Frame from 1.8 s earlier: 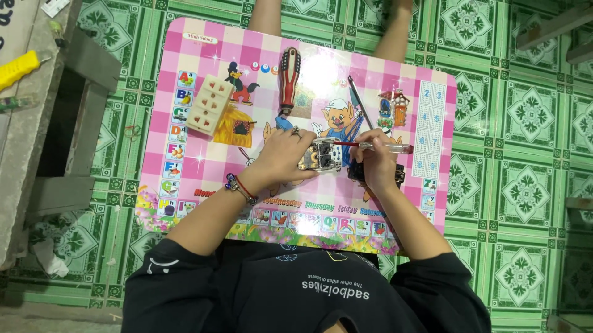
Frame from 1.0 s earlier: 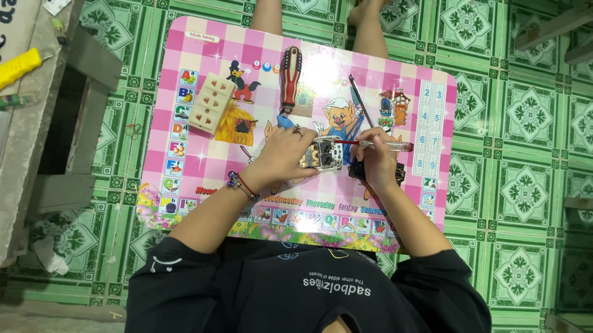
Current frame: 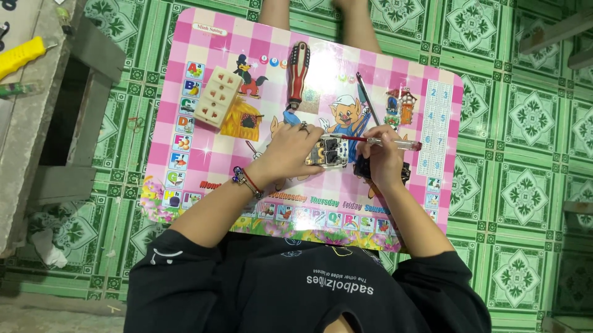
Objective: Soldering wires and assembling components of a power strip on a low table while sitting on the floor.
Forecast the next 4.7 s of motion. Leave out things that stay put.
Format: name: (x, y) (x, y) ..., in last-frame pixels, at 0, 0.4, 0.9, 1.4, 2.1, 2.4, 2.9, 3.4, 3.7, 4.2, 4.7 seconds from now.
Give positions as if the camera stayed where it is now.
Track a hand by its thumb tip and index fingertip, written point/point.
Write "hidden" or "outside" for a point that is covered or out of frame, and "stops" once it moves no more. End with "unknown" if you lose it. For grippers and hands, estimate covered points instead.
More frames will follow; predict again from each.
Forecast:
white socket plate with dark modules: (318, 150) (319, 150) (319, 149) (319, 151) (324, 136) (327, 137) (329, 138) (332, 133) (332, 134) (335, 138) (338, 150)
clear-handled red tester screwdriver: (376, 141) (376, 141) (379, 142) (377, 143) (382, 134) (385, 134) (383, 135) (382, 130) (380, 130) (379, 136) (372, 142)
left hand: (321, 170)/(321, 134) (320, 170)/(320, 134) (319, 170)/(322, 133) (324, 168)/(323, 133) (324, 152)/(329, 121) (324, 152)/(331, 122) (326, 155)/(331, 124) (330, 145)/(335, 123) (331, 148)/(333, 116) (329, 141)/(344, 133) (332, 158)/(339, 132)
right hand: (386, 133)/(366, 135) (384, 134)/(365, 135) (390, 135)/(365, 133) (384, 135)/(365, 138) (398, 141)/(379, 136) (400, 140)/(381, 132) (393, 139)/(376, 130) (385, 136)/(376, 124) (380, 134)/(374, 124) (372, 138)/(370, 128) (366, 142)/(361, 135)

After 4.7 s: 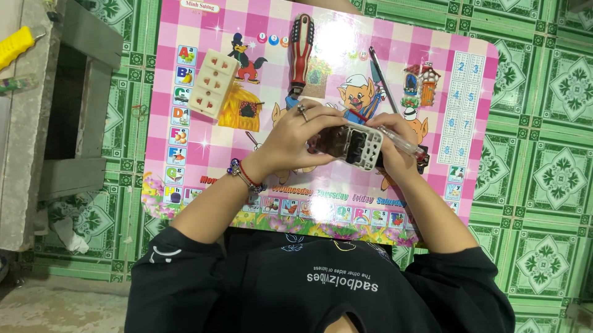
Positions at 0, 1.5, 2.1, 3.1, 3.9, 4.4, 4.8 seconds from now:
white socket plate with dark modules: (345, 142) (327, 141) (333, 131) (332, 146) stops
clear-handled red tester screwdriver: (385, 131) (384, 168) (372, 142) (396, 132) (399, 155) (392, 165) (391, 167)
left hand: (338, 152)/(345, 122) (329, 144)/(343, 119) (314, 112)/(318, 102) (335, 153)/(338, 135) stops
right hand: (377, 132)/(372, 123) (359, 163)/(366, 158) (348, 145)/(359, 140) (380, 127)/(400, 123) (382, 151)/(391, 148) (372, 160)/(386, 157) (366, 161)/(384, 159)

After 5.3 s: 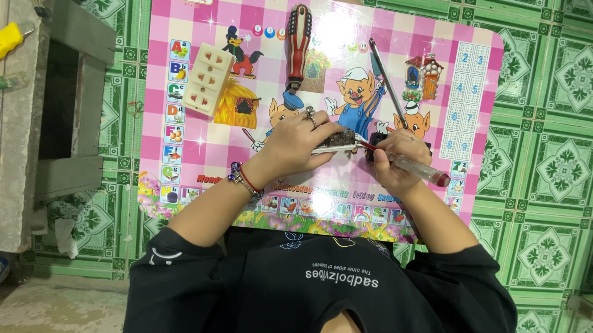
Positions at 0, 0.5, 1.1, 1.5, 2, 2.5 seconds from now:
left hand: (334, 148)/(337, 130) (334, 149)/(337, 129) (334, 148)/(337, 129) (334, 148)/(336, 127) (333, 147)/(335, 127) (320, 149)/(325, 135)
right hand: (374, 150)/(388, 153) (378, 152)/(374, 138) (379, 146)/(387, 146) (373, 154)/(382, 146) (386, 153)/(392, 142) (391, 156)/(391, 144)

